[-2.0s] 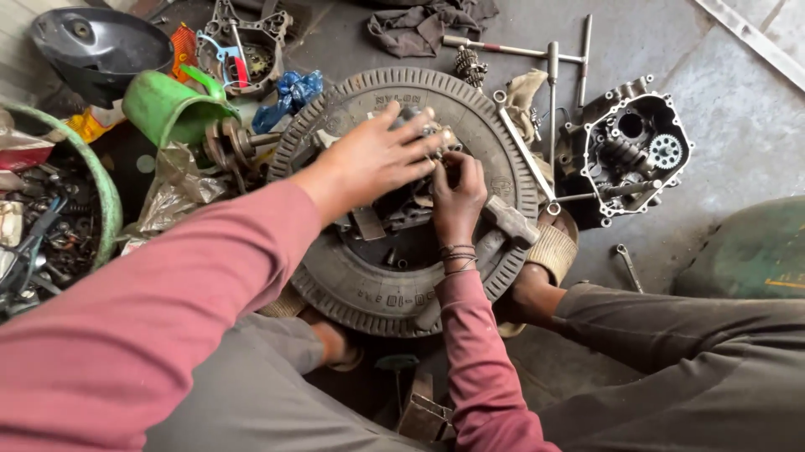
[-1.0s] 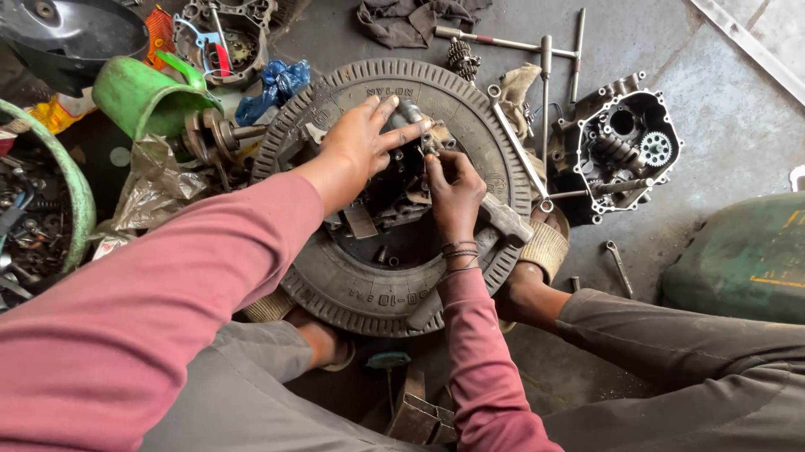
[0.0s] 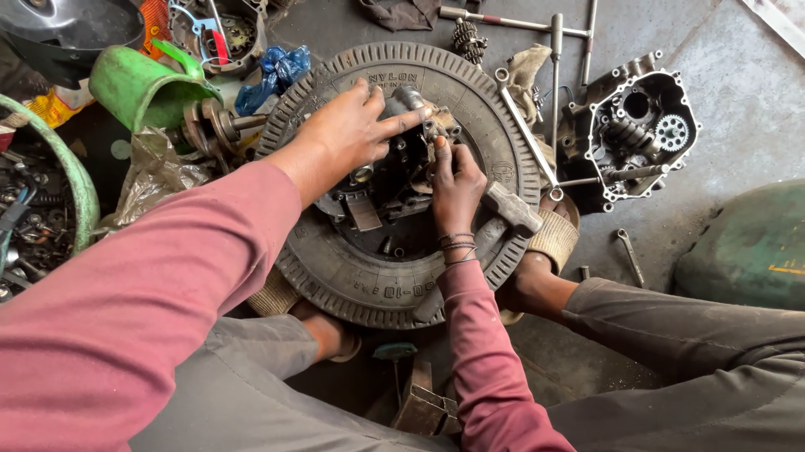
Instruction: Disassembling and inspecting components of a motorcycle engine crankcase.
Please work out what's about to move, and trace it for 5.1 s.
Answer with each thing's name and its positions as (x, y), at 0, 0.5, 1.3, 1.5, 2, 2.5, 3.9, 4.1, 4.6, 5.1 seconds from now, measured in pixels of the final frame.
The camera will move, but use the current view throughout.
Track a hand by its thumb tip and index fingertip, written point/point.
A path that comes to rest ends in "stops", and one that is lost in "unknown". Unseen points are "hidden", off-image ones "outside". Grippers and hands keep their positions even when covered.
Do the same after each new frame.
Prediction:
left hand: (344, 154)/(372, 147) (345, 152)/(370, 142) (343, 154)/(366, 142) (342, 151)/(365, 143) (341, 155)/(363, 147) (342, 149)/(356, 142) (350, 141)/(354, 136) (352, 144)/(356, 139) (349, 142)/(352, 137) (343, 146)/(346, 144)
right hand: (439, 140)/(441, 152) (432, 147)/(438, 130) (430, 139)/(437, 136) (436, 135)/(440, 146) (426, 139)/(439, 149) (427, 137)/(440, 148) (429, 139)/(440, 144) (427, 139)/(438, 148) (430, 136)/(436, 151) (426, 145)/(441, 145)

